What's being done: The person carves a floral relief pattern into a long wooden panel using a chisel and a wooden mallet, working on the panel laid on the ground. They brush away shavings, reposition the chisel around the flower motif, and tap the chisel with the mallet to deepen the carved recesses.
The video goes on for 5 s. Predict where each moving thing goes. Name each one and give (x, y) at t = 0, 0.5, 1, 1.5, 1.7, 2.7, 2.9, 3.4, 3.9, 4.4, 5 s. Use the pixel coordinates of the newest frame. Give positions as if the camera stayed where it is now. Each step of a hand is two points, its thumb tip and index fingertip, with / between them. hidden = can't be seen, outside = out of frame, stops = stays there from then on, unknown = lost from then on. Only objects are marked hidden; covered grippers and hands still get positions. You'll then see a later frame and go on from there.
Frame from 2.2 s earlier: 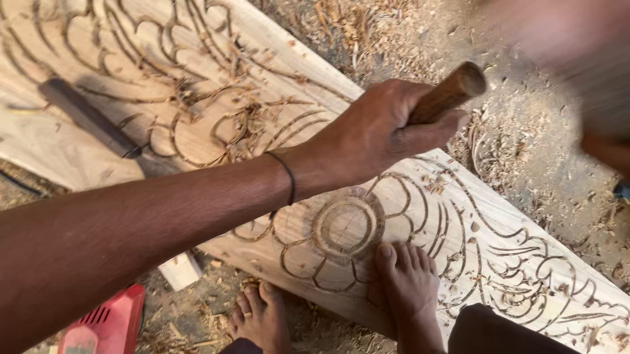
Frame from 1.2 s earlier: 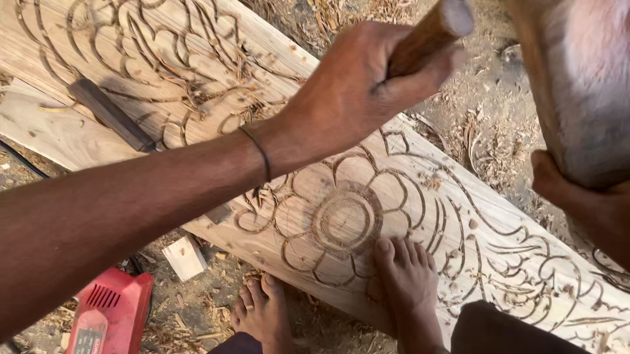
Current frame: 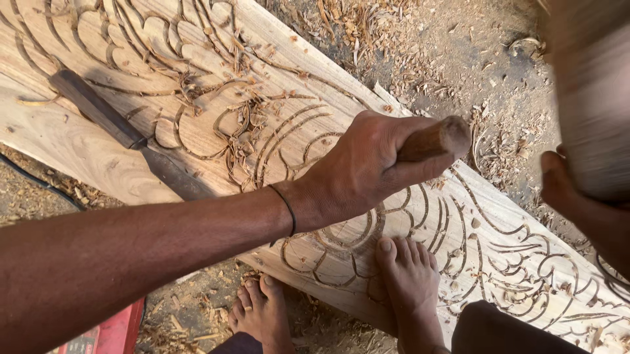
narrow chisel with brown wooden handle: (418, 146) (415, 153) (394, 31) (325, 49) (316, 57) (278, 96) (279, 97) (485, 174) (471, 182) (471, 179) (464, 165)
wooden block mallet: (596, 103) (544, 115) (585, 98) (597, 96) (598, 84) hidden hidden (608, 149) (598, 204) (588, 198) (587, 194)
left hand: (457, 163)/(432, 172) (443, 176)/(414, 185) (445, 17)/(424, 40) outside outside/(314, 26) (255, 59)/(280, 90) (252, 56)/(277, 76) (555, 172)/(543, 176) (542, 193)/(517, 196) (535, 184)/(516, 186) (529, 164)/(514, 161)
right hand: (389, 252)/(385, 240) (390, 254)/(384, 240) (384, 255)/(382, 242) (381, 258)/(382, 240) (385, 261)/(383, 243) (385, 255)/(386, 244) (386, 257)/(389, 244) (384, 266)/(385, 249) (378, 264)/(383, 244) (382, 263)/(383, 244) (381, 260)/(384, 243)

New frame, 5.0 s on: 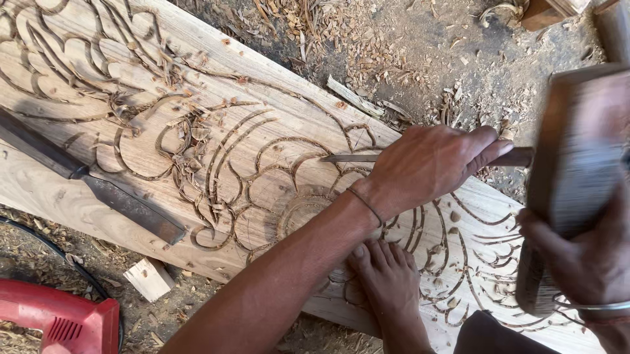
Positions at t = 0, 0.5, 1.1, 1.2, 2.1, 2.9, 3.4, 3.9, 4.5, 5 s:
narrow chisel with brown wooden handle: (431, 157) (430, 160) (429, 143) (430, 141) (274, 60) (232, 65) (249, 60) (275, 47) (314, 41) (336, 42)
wooden block mallet: (573, 177) (575, 180) (561, 174) (575, 171) (538, 142) hidden hidden hidden outside hidden
left hand: (497, 152)/(487, 147) (501, 154)/(492, 142) (499, 130)/(484, 130) (499, 127)/(483, 127) outside (224, 25)/(195, 4) (241, 15)/outside outside outside outside

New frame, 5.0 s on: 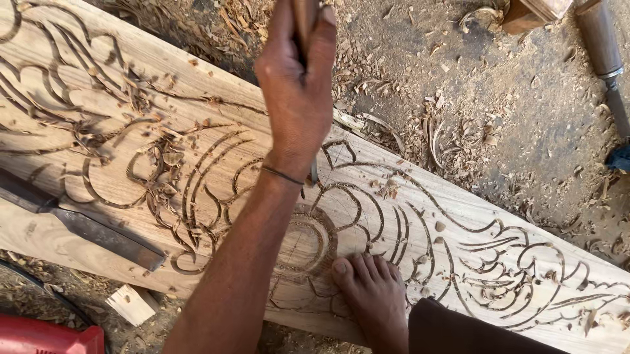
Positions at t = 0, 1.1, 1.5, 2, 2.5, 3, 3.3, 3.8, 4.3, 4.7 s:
narrow chisel with brown wooden handle: (307, 64) (351, 66) (342, 80) (331, 128) (228, 148) (279, 145) (287, 149) (294, 164) (294, 213) (273, 199)
wooden block mallet: hidden outside (385, 9) (407, 30) (481, 61) (469, 73) (431, 73) (397, 77) (341, 106) (332, 98)
left hand: (323, 21)/(323, 5) (373, 45)/(366, 7) (367, 71)/(358, 37) (356, 123)/(348, 130) (225, 128)/(267, 144) (295, 120)/(303, 142) (318, 138)/(315, 157) (334, 162)/(321, 175) (332, 175)/(329, 187) (340, 200)/(338, 195)
right hand: (346, 278)/(345, 263) (343, 275)/(342, 258) (345, 275)/(341, 257) (349, 280)/(337, 254) (348, 276)/(341, 257) (358, 285)/(332, 251) (357, 284)/(332, 249) (355, 278)/(332, 253) (356, 283)/(332, 250) (359, 282)/(334, 255)

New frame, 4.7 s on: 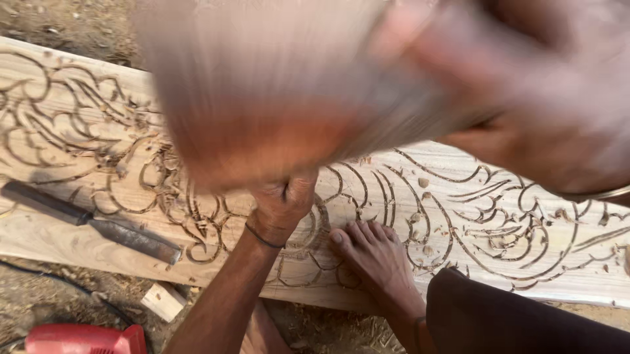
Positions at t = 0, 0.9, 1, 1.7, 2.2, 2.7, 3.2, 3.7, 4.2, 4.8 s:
narrow chisel with brown wooden handle: (246, 163) (157, 112) (178, 104) (213, 92) (405, 134) (423, 181) (423, 181) (419, 166) (419, 158) (415, 155)
wooden block mallet: (305, 88) (428, 46) (431, 39) (444, 155) (467, 199) (471, 180) (486, 173) (540, 162) (536, 153) (534, 154)
left hand: (309, 159)/(310, 158) (139, 88)/(191, 106) (156, 79)/(204, 93) (184, 63)/(227, 68) (465, 116)/(474, 125) (496, 177)/(475, 189) (495, 177)/(475, 179) (497, 159)/(469, 166) (497, 149)/(467, 154) (489, 142)/(466, 148)
right hand: (368, 255)/(337, 231) (358, 249)/(334, 232) (352, 247)/(334, 231) (422, 179)/(425, 114) (433, 195)/(444, 152) (468, 206)/(483, 185) (470, 210)/(494, 181) (501, 194)/(566, 157) (497, 188)/(544, 153) (501, 189)/(554, 142)

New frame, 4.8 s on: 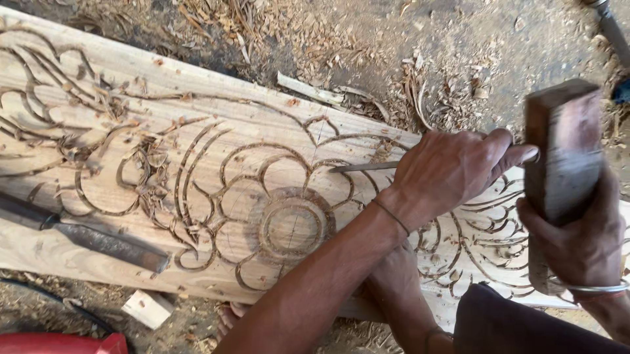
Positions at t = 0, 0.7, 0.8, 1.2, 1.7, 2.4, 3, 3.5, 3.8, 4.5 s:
narrow chisel with brown wooden handle: (435, 162) (218, 102) (205, 120) (209, 145) (214, 145) (212, 108) (228, 103) (247, 85) (266, 87) (436, 163)
wooden block mallet: (563, 172) (512, 140) (503, 125) (572, 4) (158, 81) hidden hidden hidden (192, 2) (526, 111)
left hand: (525, 160)/(492, 159) (165, 46)/(165, 46) (143, 71)/(164, 79) (151, 127)/(166, 116) (177, 126)/(160, 118) (206, 92)/(167, 78) (209, 74)/(180, 57) (235, 49)/(218, 27) (247, 42)/(224, 15) (524, 156)/(516, 143)
right hand: (520, 205)/(588, 162) (469, 181)/(527, 121) (468, 172)/(508, 116) (373, 252)/(354, 234) (357, 245)/(352, 233) (355, 249)/(350, 235) (352, 249)/(350, 235) (352, 250)/(348, 234) (352, 249)/(347, 234) (351, 254)/(350, 236)

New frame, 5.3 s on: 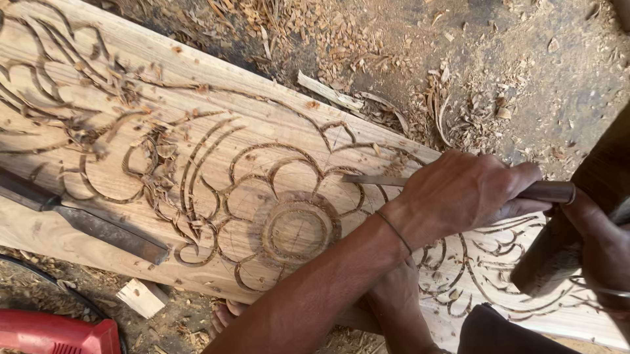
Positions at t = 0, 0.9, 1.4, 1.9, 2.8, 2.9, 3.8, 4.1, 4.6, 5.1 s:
narrow chisel with brown wooden handle: (458, 186) (451, 175) (449, 170) (448, 156) (441, 133) (440, 133) (443, 119) (454, 130) (471, 144) (458, 156)
wooden block mallet: (586, 202) (585, 181) (593, 193) (596, 176) (598, 130) (585, 115) (614, 99) (614, 112) (602, 101) (596, 109)
left hand: (538, 206)/(521, 188) (535, 186)/(520, 166) (522, 172)/(506, 160) (527, 148)/(514, 133) (502, 103)/(495, 99) (509, 103)/(496, 97) (520, 88)/(505, 76) (535, 107)/(517, 87) (552, 125)/(532, 117) (544, 152)/(531, 131)
right hand: (487, 227)/(499, 206) (541, 208)/(594, 186) (543, 203)/(595, 188) (548, 186)/(573, 174) (562, 149)/(585, 123) (552, 152)/(590, 114) (571, 119)/(584, 121) (571, 129)/(576, 118) (561, 132)/(555, 129) (552, 149)/(565, 125)

